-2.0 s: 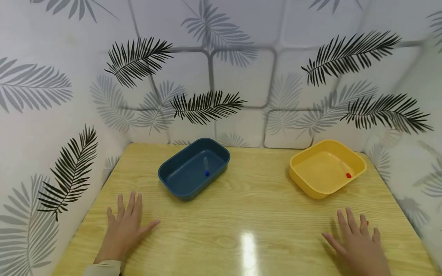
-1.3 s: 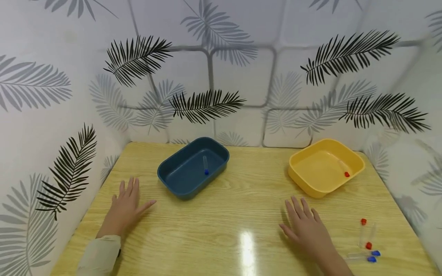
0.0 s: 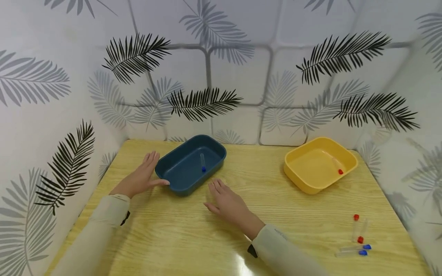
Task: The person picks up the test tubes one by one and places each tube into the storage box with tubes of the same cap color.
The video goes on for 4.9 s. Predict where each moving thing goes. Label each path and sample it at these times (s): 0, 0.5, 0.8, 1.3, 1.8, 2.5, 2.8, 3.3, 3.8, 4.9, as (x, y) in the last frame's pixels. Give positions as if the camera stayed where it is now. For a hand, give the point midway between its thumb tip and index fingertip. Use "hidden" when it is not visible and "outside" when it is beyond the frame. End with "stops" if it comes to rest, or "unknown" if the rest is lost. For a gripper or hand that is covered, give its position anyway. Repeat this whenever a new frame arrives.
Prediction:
dark blue storage box: (191, 165) (190, 164) (191, 164) (192, 164) (194, 166) (197, 168) (197, 170) (200, 173) stops
left hand: (169, 165) (170, 166) (172, 167) (173, 170) (177, 176) (181, 183) (183, 186) (186, 191) (186, 194) (211, 188)
right hand: (210, 188) (194, 184) (194, 185) (197, 186) (202, 184) (211, 184) (215, 185) (219, 188) (220, 190) (249, 183)

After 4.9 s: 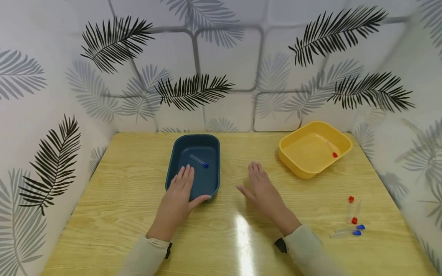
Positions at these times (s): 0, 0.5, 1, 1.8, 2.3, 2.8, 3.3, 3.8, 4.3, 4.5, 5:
yellow storage box: (315, 150) (315, 150) (315, 150) (315, 149) (313, 149) (307, 150) (297, 155) (288, 159) (280, 162) (277, 164) (272, 165)
left hand: (204, 180) (259, 185) (278, 181) (286, 163) (285, 163) (283, 168) (278, 177) (272, 183) (268, 191) (268, 193) (265, 195)
right hand: (243, 172) (292, 161) (326, 158) (331, 152) (331, 149) (325, 146) (315, 145) (305, 144) (294, 145) (290, 145) (282, 144)

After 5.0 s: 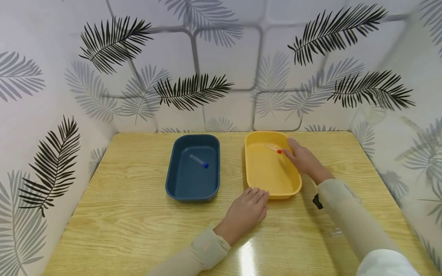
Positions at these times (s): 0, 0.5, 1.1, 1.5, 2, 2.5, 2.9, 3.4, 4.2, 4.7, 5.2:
clear test tube with red cap: (359, 211) (359, 211) (359, 211) (359, 211) (359, 211) (361, 209) (362, 210) (362, 211) (369, 199) (349, 185) (328, 172)
left hand: (265, 195) (263, 194) (263, 180) (259, 176) unknown
right hand: (282, 144) (280, 143) (318, 148) (339, 174) (345, 197) (352, 206) (351, 208) (351, 208) (354, 195) (337, 184) (320, 171)

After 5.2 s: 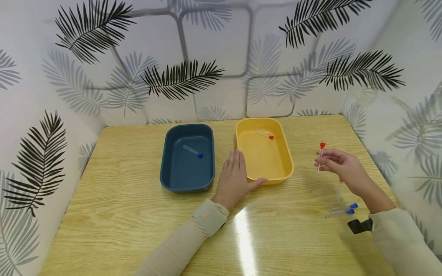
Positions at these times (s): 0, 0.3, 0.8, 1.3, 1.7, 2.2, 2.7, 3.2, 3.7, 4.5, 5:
clear test tube with red cap: (320, 157) (309, 152) (284, 150) (267, 154) (259, 156) (256, 159) (257, 159) (258, 161) (258, 162) (247, 166) (247, 166)
right hand: (312, 157) (301, 151) (280, 149) (264, 153) (257, 154) (255, 155) (255, 156) (255, 158) (255, 158) (257, 156) (259, 148)

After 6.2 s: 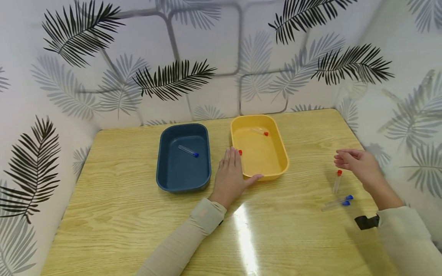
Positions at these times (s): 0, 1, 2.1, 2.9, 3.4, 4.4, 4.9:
clear test tube with red cap: (337, 182) (336, 182) (336, 180) (336, 180) (336, 179) (312, 156) (290, 151)
right hand: (329, 151) (331, 174) (324, 176) (325, 175) (325, 172) (302, 151) (283, 147)

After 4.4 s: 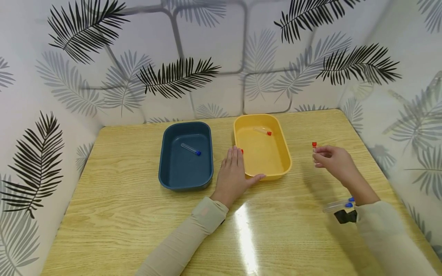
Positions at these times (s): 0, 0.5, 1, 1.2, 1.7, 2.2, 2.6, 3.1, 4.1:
clear test tube with red cap: (316, 156) (294, 152) (278, 154) (275, 154) (270, 154) (265, 156) (263, 156) (262, 156) (249, 157)
right hand: (306, 152) (287, 147) (271, 150) (268, 149) (265, 149) (261, 151) stops

